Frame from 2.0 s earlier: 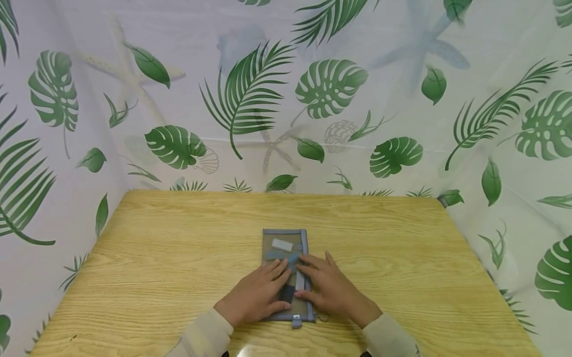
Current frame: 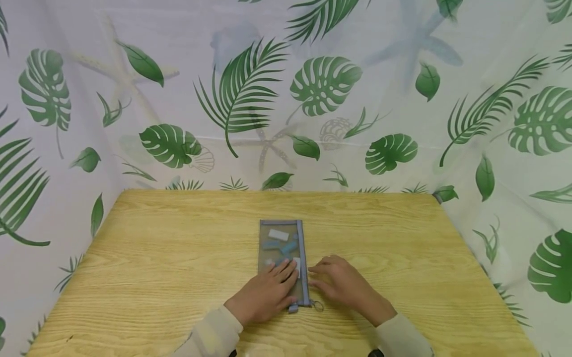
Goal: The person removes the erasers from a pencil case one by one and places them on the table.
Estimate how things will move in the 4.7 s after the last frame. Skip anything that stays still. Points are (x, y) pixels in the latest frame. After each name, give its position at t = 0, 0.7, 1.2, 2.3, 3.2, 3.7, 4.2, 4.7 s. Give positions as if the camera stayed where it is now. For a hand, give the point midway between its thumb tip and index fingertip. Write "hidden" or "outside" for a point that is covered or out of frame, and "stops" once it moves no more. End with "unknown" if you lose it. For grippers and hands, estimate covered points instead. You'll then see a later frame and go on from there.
right hand: (316, 269) (321, 297) (322, 296) (322, 287) (321, 284) (321, 282) stops

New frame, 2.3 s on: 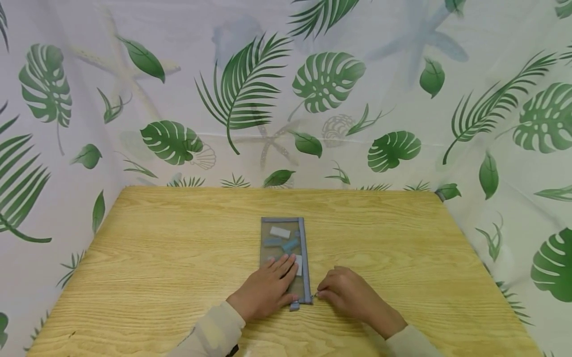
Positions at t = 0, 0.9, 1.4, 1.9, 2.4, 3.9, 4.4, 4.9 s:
right hand: (324, 284) (322, 282) (322, 279) (323, 277) (322, 277) (322, 273) stops

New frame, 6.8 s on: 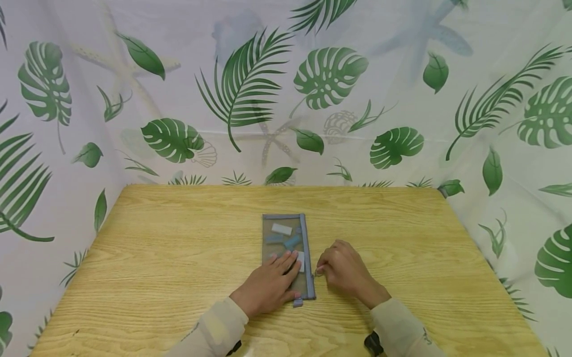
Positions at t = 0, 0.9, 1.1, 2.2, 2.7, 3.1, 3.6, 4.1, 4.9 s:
right hand: (325, 259) (324, 255) (325, 254) (324, 250) (324, 248) (324, 248) (324, 245) (323, 246) (324, 251)

